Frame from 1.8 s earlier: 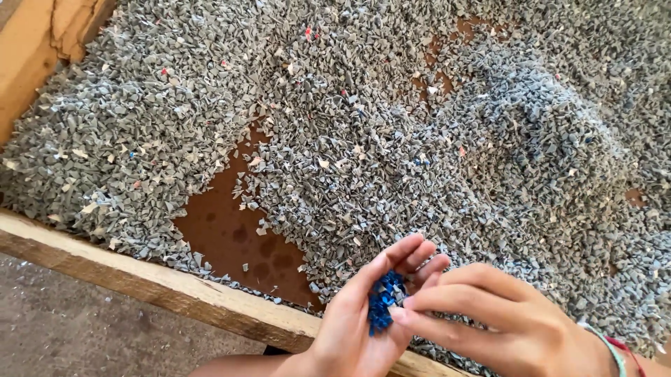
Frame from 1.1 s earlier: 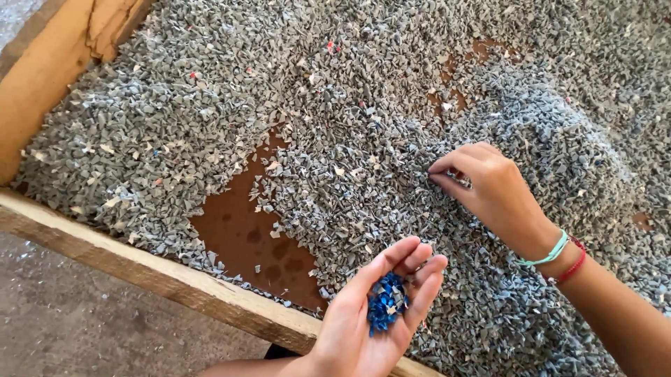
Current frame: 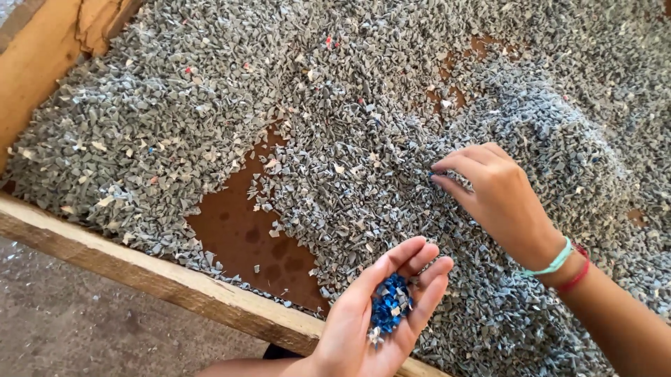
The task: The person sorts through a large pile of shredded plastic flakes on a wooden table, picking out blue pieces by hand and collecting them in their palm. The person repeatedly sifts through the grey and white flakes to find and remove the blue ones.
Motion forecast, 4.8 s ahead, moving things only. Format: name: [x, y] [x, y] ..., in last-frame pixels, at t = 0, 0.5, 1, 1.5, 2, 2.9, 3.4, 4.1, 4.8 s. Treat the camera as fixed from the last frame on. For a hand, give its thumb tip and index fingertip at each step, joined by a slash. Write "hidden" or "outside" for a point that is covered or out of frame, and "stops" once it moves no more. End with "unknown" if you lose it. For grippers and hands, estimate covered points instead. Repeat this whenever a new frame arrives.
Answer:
handful of blue plastic flakes: [390, 305] [392, 304] [388, 310] [387, 309] [388, 309] [394, 304] [384, 302] [373, 298] [375, 298]
left hand: [389, 259]/[419, 244] [389, 257]/[419, 241] [387, 259]/[415, 241] [385, 257]/[414, 239] [385, 257]/[413, 240] [392, 255]/[420, 236] [383, 252]/[409, 232] [376, 255]/[396, 234] [368, 253]/[387, 233]
right hand: [435, 184]/[438, 170] [482, 218]/[477, 209] [443, 201]/[441, 187] [437, 196]/[435, 184] [464, 184]/[461, 173] [444, 282]/[434, 279] [518, 194]/[522, 183] [545, 290]/[539, 276] [522, 288]/[518, 275]

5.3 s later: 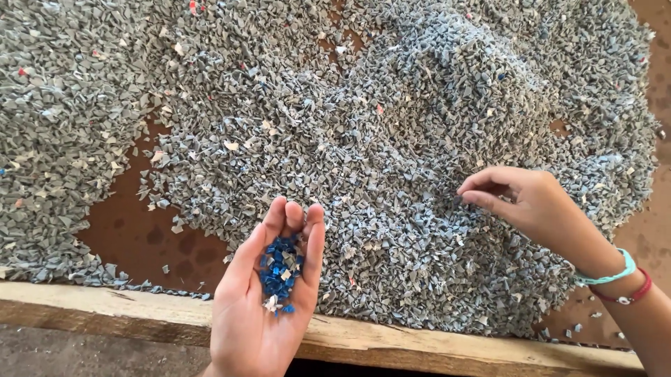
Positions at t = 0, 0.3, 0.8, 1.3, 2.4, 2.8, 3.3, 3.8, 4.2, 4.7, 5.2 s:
left hand: [259, 228]/[281, 202] [257, 227]/[280, 203] [260, 228]/[282, 203] [258, 228]/[280, 204] [257, 228]/[280, 204] [263, 231]/[288, 210] [273, 235]/[297, 219] [265, 232]/[285, 214] [264, 234]/[285, 217] [264, 234]/[291, 219] [274, 234]/[301, 224]
right hand: [467, 205]/[461, 196] [472, 200]/[461, 192] [460, 221]/[460, 205] [457, 219]/[456, 197] [483, 209]/[477, 199] [465, 193]/[462, 193] [541, 167]/[527, 163] [421, 181]/[424, 111] [451, 267]/[448, 183] [376, 134]/[374, 84] [354, 220]/[347, 139]

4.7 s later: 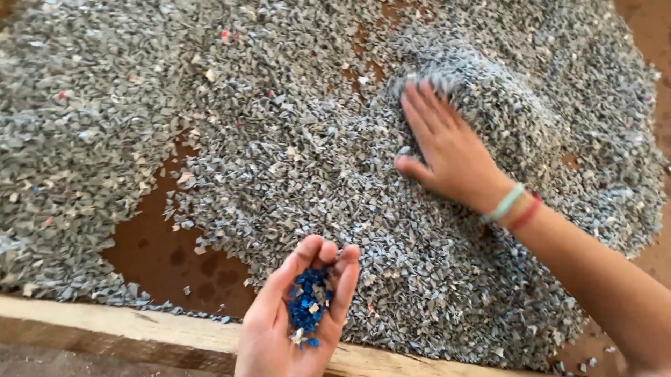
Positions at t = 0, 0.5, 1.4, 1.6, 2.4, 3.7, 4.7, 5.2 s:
handful of blue plastic flakes: [308, 303] [312, 306] [314, 308] [317, 307] [315, 308] [319, 303] [322, 302] [325, 308]
pile of grey shredded plastic flakes: [351, 150] [350, 147] [353, 150] [352, 147] [353, 147] [340, 142] stops
left hand: [288, 259]/[314, 244] [297, 259]/[324, 250] [300, 258]/[325, 253] [305, 257]/[332, 252] [303, 258]/[332, 253] [308, 268]/[339, 280] [310, 272]/[343, 277] [314, 266]/[345, 266]
right hand: [399, 163]/[398, 115] [379, 249]/[373, 168] [360, 154]/[362, 96] [378, 146]/[377, 112] [421, 322]/[397, 243] [329, 202]/[334, 125] [361, 47]/[354, 37] [369, 47]/[368, 40]

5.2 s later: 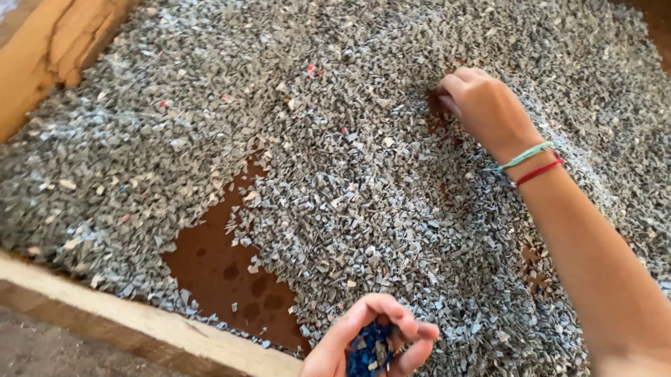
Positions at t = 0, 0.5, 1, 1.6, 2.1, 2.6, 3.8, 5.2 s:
handful of blue plastic flakes: [370, 351] [368, 341] [359, 343] [347, 345] [356, 348] [354, 346] [361, 344] outside
pile of grey shredded plastic flakes: [407, 186] [407, 186] [407, 186] [397, 188] [391, 185] [397, 186] [388, 190] [404, 196]
left hand: [363, 305]/[395, 312] [366, 291]/[395, 279] [358, 292]/[389, 280] [344, 297]/[367, 289] [350, 306]/[376, 307] [346, 309]/[372, 309] [351, 319]/[378, 327] [391, 329]/[403, 312]
right hand: [443, 99]/[442, 93] [415, 317]/[427, 325] outside/[466, 364] [527, 249]/[526, 218] [480, 96]/[533, 77] [394, 214]/[421, 149] [425, 74]/[449, 42] [495, 274]/[491, 223]

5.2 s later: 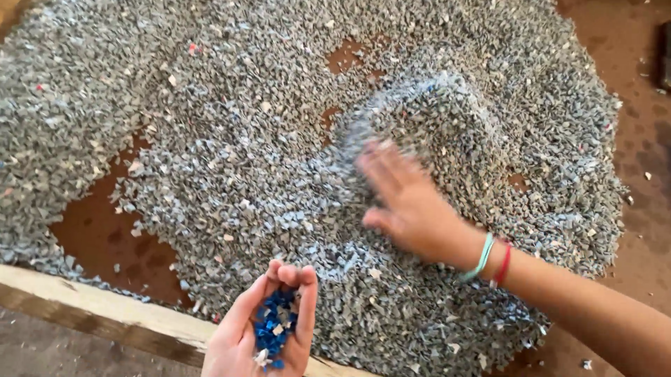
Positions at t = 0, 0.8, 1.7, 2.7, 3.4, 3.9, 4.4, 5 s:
handful of blue plastic flakes: [274, 326] [296, 322] [275, 297] [333, 321] [301, 301] [290, 297] [289, 300] [309, 303]
pile of grey shredded plastic flakes: [304, 157] [295, 145] stops
left hand: [263, 271]/[275, 254] [288, 264]/[304, 251] [271, 248]/[293, 239] [339, 271]/[360, 263] [298, 254]/[320, 246] [287, 250]/[310, 238] [284, 253]/[307, 242] [309, 256]/[334, 243]
right hand: [370, 212]/[367, 166] [410, 237]/[399, 202] [358, 180]/[363, 168] [414, 163]/[429, 139] [434, 91]/[433, 81] [444, 85]/[446, 81] [415, 115]/[414, 99] [431, 129]/[438, 123]

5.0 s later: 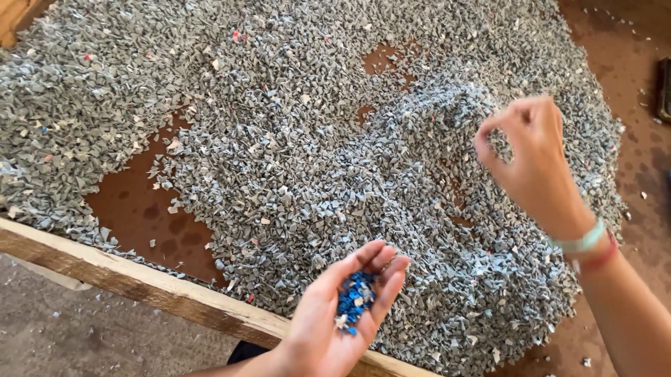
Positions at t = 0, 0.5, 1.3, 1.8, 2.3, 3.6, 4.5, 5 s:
left hand: [355, 255]/[379, 245] [363, 262]/[390, 246] [350, 260]/[377, 248] [351, 268]/[378, 259] [353, 262]/[384, 256] [354, 258]/[383, 249] [361, 250]/[396, 236] [357, 261]/[387, 252]
right hand: [477, 144]/[484, 140] [432, 269]/[433, 258] [372, 109]/[398, 71] [365, 149]/[383, 101] [424, 136]/[422, 119] [459, 132]/[448, 135] [401, 276]/[373, 255] [450, 92]/[446, 78]

